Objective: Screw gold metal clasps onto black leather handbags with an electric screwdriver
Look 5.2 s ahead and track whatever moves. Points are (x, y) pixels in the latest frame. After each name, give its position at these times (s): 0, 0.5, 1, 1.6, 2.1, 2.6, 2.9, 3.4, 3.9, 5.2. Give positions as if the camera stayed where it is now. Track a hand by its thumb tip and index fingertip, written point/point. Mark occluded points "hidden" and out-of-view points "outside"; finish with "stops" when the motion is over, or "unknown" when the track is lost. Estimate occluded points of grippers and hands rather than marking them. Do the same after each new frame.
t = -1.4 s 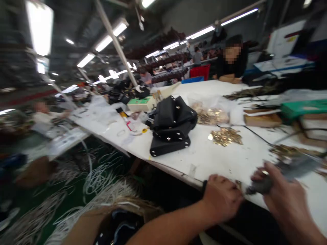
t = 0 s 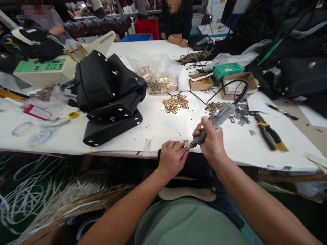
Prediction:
grey electric screwdriver: (213, 125) (211, 125) (215, 122) (205, 118) (202, 119) (202, 118) (203, 118) (207, 123) (214, 130) (197, 118)
right hand: (203, 118)/(203, 126) (202, 119)/(202, 127) (204, 114)/(205, 122) (192, 114)/(193, 120) (186, 119)/(188, 125) (186, 118)/(189, 123) (187, 118)/(189, 124) (187, 124)/(191, 126) (199, 127)/(202, 130) (182, 120)/(186, 126)

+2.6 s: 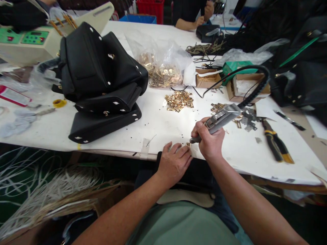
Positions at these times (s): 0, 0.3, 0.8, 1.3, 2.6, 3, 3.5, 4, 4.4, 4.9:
grey electric screwdriver: (216, 123) (218, 124) (223, 130) (231, 141) (209, 122) (232, 120) (291, 118) (278, 113) (270, 109) (273, 112)
right hand: (197, 122)/(198, 128) (198, 122)/(199, 128) (198, 130)/(201, 132) (212, 135)/(215, 138) (191, 124)/(194, 130) (215, 117)/(212, 125) (277, 108)/(269, 119) unknown

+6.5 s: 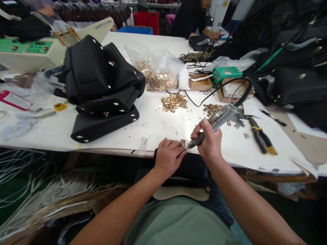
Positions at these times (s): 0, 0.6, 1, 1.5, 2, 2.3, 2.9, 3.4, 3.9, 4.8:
right hand: (203, 120)/(202, 128) (204, 119)/(202, 130) (205, 120)/(202, 131) (208, 120)/(206, 130) (206, 120)/(205, 130) (210, 118)/(208, 128) (195, 119)/(195, 128) (195, 120)/(195, 128) (201, 118)/(200, 126) (203, 117)/(202, 126)

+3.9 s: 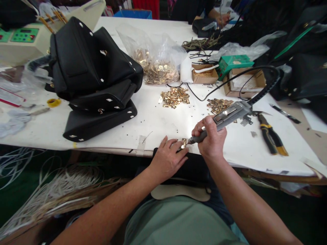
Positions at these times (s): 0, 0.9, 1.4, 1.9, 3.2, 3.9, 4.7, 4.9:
grey electric screwdriver: (220, 122) (223, 121) (247, 117) (251, 118) (244, 124) (212, 124) (199, 130) (198, 125)
black leather handbag: (182, 169) (183, 169) (186, 168) (188, 169) (187, 172) (183, 170) (183, 172) (182, 173)
left hand: (186, 158)/(189, 150) (188, 154)/(188, 150) (185, 146)/(184, 145) (185, 145)/(186, 147) (184, 154)/(186, 149) stops
right hand: (206, 117)/(204, 126) (208, 116)/(206, 126) (231, 111)/(223, 121) (233, 112)/(223, 123) (226, 117)/(219, 128) (197, 122)/(197, 128) (180, 135)/(184, 137) (182, 133)/(184, 132)

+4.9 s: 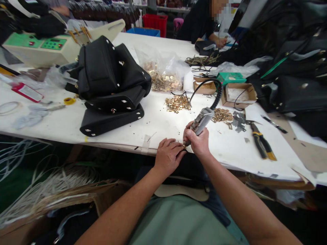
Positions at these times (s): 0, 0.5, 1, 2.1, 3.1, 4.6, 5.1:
grey electric screwdriver: (199, 125) (193, 111) (184, 124) (187, 128) stops
black leather handbag: (183, 169) (184, 170) (185, 166) (187, 165) (187, 164) (190, 171) (179, 176)
gold metal clasp: (184, 146) (184, 145) (186, 143) (186, 142) (186, 142) (183, 148) (173, 153)
right hand: (185, 131)/(186, 131) (190, 119)/(193, 118) (195, 124)/(197, 120) (224, 131)/(221, 130) (225, 133)/(219, 132) unknown

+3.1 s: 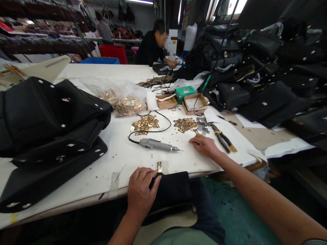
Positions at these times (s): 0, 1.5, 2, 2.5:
black leather handbag: (165, 194) (171, 200) (156, 216) outside
gold metal clasp: (159, 167) (158, 174) (144, 190) (119, 219)
left hand: (158, 176)/(158, 172) (163, 184)/(159, 179) unknown

